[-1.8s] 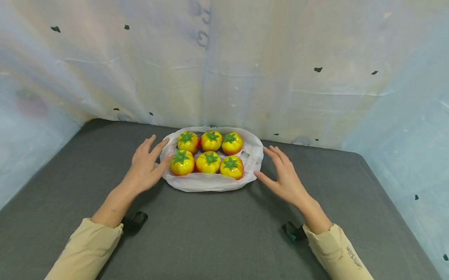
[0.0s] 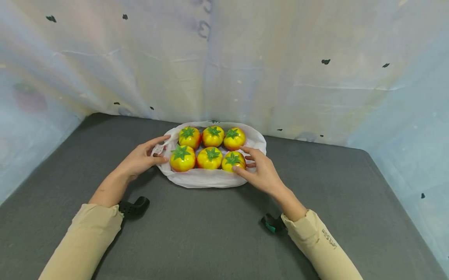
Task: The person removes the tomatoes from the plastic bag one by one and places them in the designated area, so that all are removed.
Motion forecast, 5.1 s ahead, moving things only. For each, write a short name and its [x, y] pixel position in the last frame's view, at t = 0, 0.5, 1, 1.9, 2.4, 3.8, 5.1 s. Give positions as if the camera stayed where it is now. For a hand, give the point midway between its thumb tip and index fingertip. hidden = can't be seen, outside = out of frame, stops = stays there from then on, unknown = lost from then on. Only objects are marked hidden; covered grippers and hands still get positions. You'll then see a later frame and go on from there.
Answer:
yellow-red tomato: [234, 163] [233, 162] [234, 162] [249, 147] [265, 140] [282, 143] [283, 147]
right hand: [233, 159] [232, 162] [233, 161] [252, 145] [268, 137] [286, 139] [292, 140]

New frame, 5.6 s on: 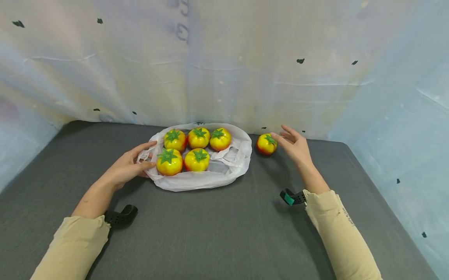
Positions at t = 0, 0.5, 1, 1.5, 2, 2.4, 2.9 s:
right hand: [275, 129] [261, 126] unknown

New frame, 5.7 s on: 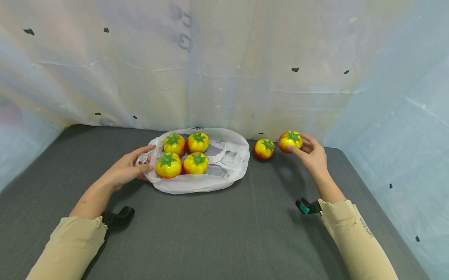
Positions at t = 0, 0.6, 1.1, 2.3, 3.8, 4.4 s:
yellow-red tomato: [290, 142] [292, 153] [290, 154] stops
right hand: [293, 139] [295, 149] [293, 152] [283, 139] [221, 142] [200, 152]

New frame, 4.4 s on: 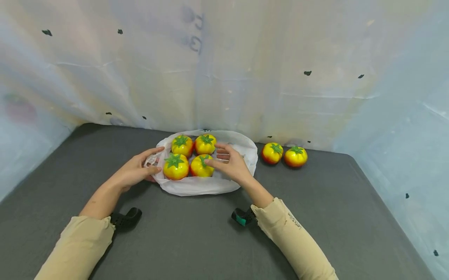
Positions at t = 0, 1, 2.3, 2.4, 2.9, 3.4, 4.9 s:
yellow-red tomato: [202, 166] [203, 167] [211, 164] [213, 164] [225, 160] [241, 155] [298, 148]
right hand: [207, 154] [200, 164] [209, 160] [210, 160] [225, 157] [242, 152] [300, 143]

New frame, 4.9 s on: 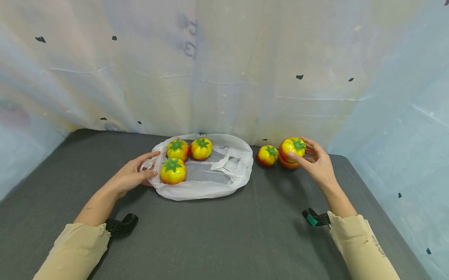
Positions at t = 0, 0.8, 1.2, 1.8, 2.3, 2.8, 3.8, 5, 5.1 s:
yellow-red tomato: [293, 150] [314, 148] [319, 151] [319, 159] [316, 163] stops
right hand: [295, 145] [316, 143] [322, 147] [321, 154] [318, 158] [320, 158] [313, 145] [260, 141] [258, 141]

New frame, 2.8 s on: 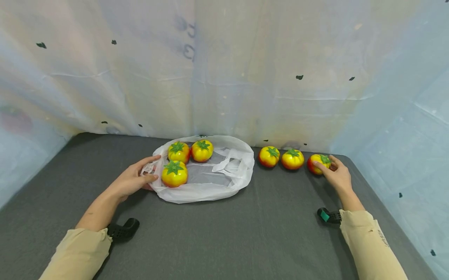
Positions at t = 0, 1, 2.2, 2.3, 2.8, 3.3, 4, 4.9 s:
right hand: [322, 158] [314, 145] [261, 142] [258, 142] [237, 144] [221, 142] [205, 146] [201, 147]

